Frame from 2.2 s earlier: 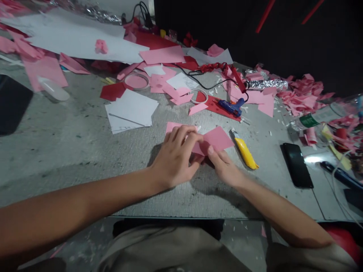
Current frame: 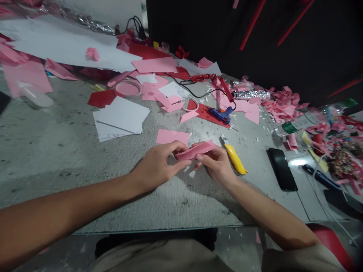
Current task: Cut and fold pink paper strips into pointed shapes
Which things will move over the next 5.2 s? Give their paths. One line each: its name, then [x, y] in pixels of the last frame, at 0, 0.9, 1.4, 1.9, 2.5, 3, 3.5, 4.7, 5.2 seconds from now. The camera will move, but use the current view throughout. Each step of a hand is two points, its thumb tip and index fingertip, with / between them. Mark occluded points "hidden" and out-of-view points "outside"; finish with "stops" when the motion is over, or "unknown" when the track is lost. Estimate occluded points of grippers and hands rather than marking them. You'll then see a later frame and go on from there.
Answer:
pink paper strip: [195, 150] [192, 152] [192, 152] [191, 154] [191, 156] [191, 156] [190, 157] [192, 156] [190, 152]
left hand: [191, 161]/[190, 156] [187, 151]/[187, 153] [187, 150]/[188, 155] [186, 152]/[186, 158] [189, 156]/[186, 168] [188, 155]/[179, 170] [192, 157]/[184, 171] [189, 155]/[182, 169] [187, 153]/[179, 165]
right hand: [196, 156]/[193, 149] [197, 152]/[193, 155] [198, 150]/[193, 155] [197, 149]/[192, 158] [195, 151]/[192, 161] [195, 151]/[191, 160] [194, 153]/[192, 163] [193, 155]/[190, 161] [199, 148]/[196, 159]

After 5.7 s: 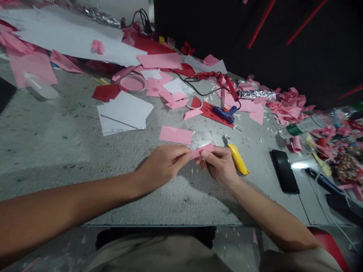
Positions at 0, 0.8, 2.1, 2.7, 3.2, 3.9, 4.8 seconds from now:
pink paper strip: [195, 153] [189, 177] [189, 165] [187, 162] [193, 158] [186, 149] [190, 160]
left hand: [192, 154]/[187, 166] [195, 162]/[190, 168] [190, 148]/[187, 155] [186, 142]/[180, 154] [195, 157]/[200, 154] [194, 160]/[189, 157] [186, 154]/[178, 154]
right hand: [202, 151]/[199, 157] [189, 168]/[194, 176] [190, 161]/[194, 171] [202, 152]/[201, 167] [197, 156]/[195, 163] [189, 167]/[183, 160] [193, 159]/[202, 167]

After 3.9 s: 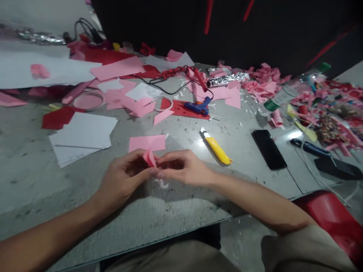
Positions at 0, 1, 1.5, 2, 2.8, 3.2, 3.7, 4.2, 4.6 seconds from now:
pink paper strip: [150, 159] [161, 169] [167, 175] [165, 185] [149, 214] [147, 224] [150, 221] stops
left hand: [161, 168]/[157, 166] [154, 163]/[150, 164] unknown
right hand: [154, 178]/[153, 170] [158, 168]/[174, 172] [155, 173]/[166, 169] [166, 164]/[163, 167] [163, 219]/[154, 210] [157, 233]/[151, 220] [162, 228]/[154, 222] [160, 227]/[154, 217] [161, 224]/[154, 216]

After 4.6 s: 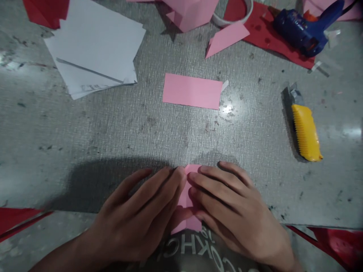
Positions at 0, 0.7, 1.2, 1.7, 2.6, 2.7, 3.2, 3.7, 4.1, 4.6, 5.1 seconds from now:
left hand: [176, 205]/[184, 182] [183, 204]/[187, 183] [179, 207]/[188, 180] [173, 204]/[186, 183] [176, 215]/[187, 187] [176, 214]/[186, 189] [177, 210]/[185, 188] [178, 211]/[184, 188] [179, 209]/[184, 189] [181, 209]/[185, 188] [183, 216]/[187, 183]
right hand: [198, 208]/[189, 194] [198, 210]/[191, 197] [198, 209]/[189, 195] [210, 194]/[202, 176] [198, 203]/[185, 192] [197, 203]/[185, 192] [198, 206]/[185, 194] [196, 207]/[186, 198] [208, 203]/[195, 194] [202, 193]/[192, 180] [201, 192]/[189, 180]

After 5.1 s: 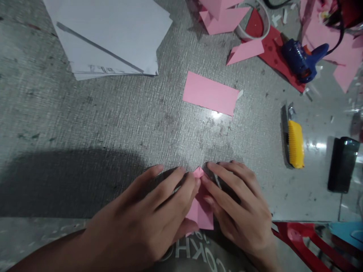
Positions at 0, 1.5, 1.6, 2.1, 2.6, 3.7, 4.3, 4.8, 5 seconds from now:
pink paper strip: [201, 202] [206, 192] [205, 189] [202, 180] [199, 188] [195, 194] stops
left hand: [195, 218]/[198, 185] [193, 211]/[194, 181] [192, 209]/[194, 179] [180, 263]/[196, 240] unknown
right hand: [210, 193]/[201, 182] [233, 216]/[225, 210] [214, 230]/[207, 218] [203, 203]/[200, 191] [208, 214]/[196, 201] [199, 217]/[194, 203] [207, 211]/[199, 204] stops

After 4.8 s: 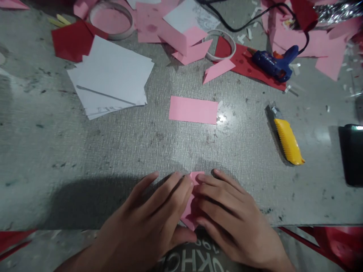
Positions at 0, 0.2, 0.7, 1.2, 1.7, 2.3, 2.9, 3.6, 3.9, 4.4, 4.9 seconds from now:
left hand: [197, 231]/[192, 186] [194, 223]/[193, 187] [196, 222]/[195, 184] [190, 216]/[195, 187] [176, 221]/[191, 195] [181, 215]/[190, 190] [183, 214]/[191, 189] [198, 227]/[193, 189] [194, 220]/[193, 186] [183, 223]/[191, 194] [193, 218]/[192, 190]
right hand: [202, 217]/[194, 208] [201, 215]/[194, 207] [202, 215]/[195, 208] [203, 212]/[194, 205] [202, 212]/[194, 203] [203, 212]/[194, 203] [203, 210]/[193, 203] [204, 213]/[195, 206] [209, 198]/[201, 182] [205, 208]/[196, 195] [208, 194]/[198, 177]

